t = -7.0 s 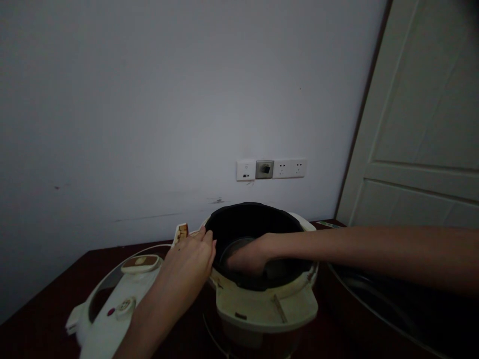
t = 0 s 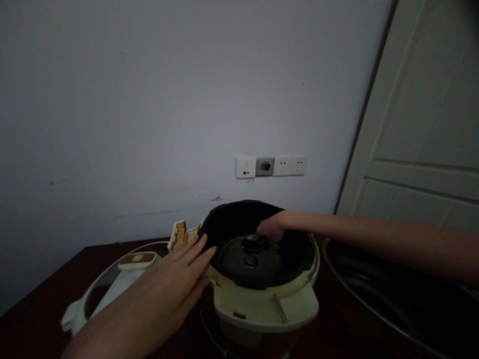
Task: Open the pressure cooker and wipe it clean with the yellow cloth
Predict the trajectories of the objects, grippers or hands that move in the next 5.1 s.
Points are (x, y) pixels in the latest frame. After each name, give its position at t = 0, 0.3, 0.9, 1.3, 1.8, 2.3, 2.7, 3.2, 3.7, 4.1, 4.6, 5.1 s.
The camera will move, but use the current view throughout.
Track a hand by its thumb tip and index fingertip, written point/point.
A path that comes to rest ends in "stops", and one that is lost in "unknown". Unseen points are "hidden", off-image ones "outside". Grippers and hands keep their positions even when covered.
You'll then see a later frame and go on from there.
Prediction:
yellow and black cloth: (255, 242) (245, 245) (225, 250) (257, 243) (234, 235) (258, 244) (252, 265) (226, 243) (234, 267) (276, 268) (231, 230) (248, 259)
left hand: (205, 280)/(217, 250) (207, 279)/(219, 251) (208, 278)/(219, 250) (207, 280)/(218, 252) (204, 278)/(217, 251) (207, 281)/(217, 249) (198, 272)/(216, 250) (210, 237)/(212, 226) (209, 237)/(212, 230) stops

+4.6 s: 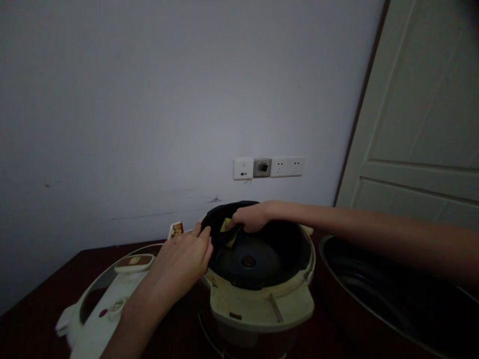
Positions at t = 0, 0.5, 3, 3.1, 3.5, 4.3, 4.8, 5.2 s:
yellow and black cloth: (228, 231) (245, 259) hidden hidden (243, 270) (225, 235) (242, 249) (246, 261)
right hand: (248, 228)/(227, 238) (271, 262)/(250, 281) unknown

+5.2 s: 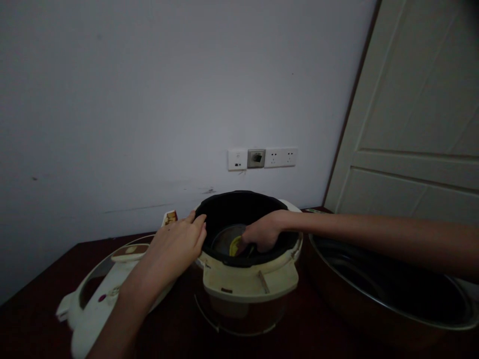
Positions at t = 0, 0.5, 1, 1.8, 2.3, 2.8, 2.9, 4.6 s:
yellow and black cloth: (238, 246) (249, 237) (238, 224) (236, 251) (220, 227) hidden hidden hidden
right hand: (261, 249)/(239, 264) (259, 227)/(245, 245) (251, 230)/(245, 232) (247, 262)/(236, 269) (233, 224)/(229, 224) (243, 263)/(239, 277) (255, 265)/(252, 278) (229, 266)/(222, 278)

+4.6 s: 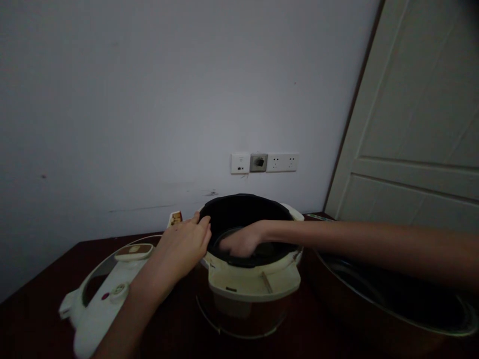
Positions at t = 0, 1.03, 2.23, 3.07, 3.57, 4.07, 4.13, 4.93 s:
yellow and black cloth: hidden (227, 246) (217, 219) (213, 219) (211, 219) (225, 242) (233, 247) (211, 229)
left hand: (207, 226)/(210, 222) (209, 250)/(222, 246) (209, 250)/(217, 250) (209, 251)/(217, 249) (202, 228)/(207, 235) (195, 217)/(206, 208) (195, 216)/(205, 208) (207, 226)/(209, 231)
right hand: (232, 267)/(225, 279) (226, 249)/(215, 248) (238, 232)/(246, 232) (254, 271)/(255, 271) (212, 215)/(207, 211) (235, 249)/(220, 250) (250, 257)/(234, 263) (235, 238)/(234, 235)

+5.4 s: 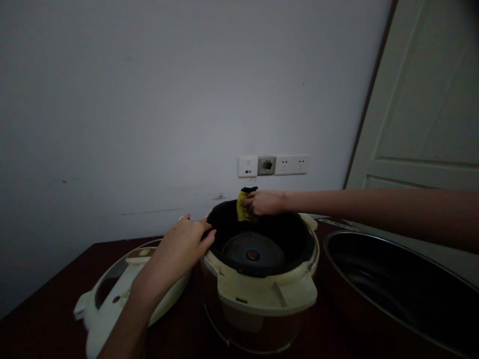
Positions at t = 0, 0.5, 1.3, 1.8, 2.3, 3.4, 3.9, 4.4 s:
yellow and black cloth: (246, 204) (284, 250) (249, 202) (284, 254) (226, 226) (290, 245) (220, 229) (259, 207)
left hand: (214, 232)/(216, 235) (215, 232)/(217, 234) (216, 231)/(216, 236) (214, 231)/(215, 235) (210, 229)/(216, 228) stops
right hand: (255, 211)/(261, 220) (290, 250)/(283, 264) (258, 207)/(263, 211) (279, 262)/(275, 265) (226, 218)/(223, 222) (307, 242)/(295, 249) (238, 241)/(244, 243) (272, 216)/(272, 221)

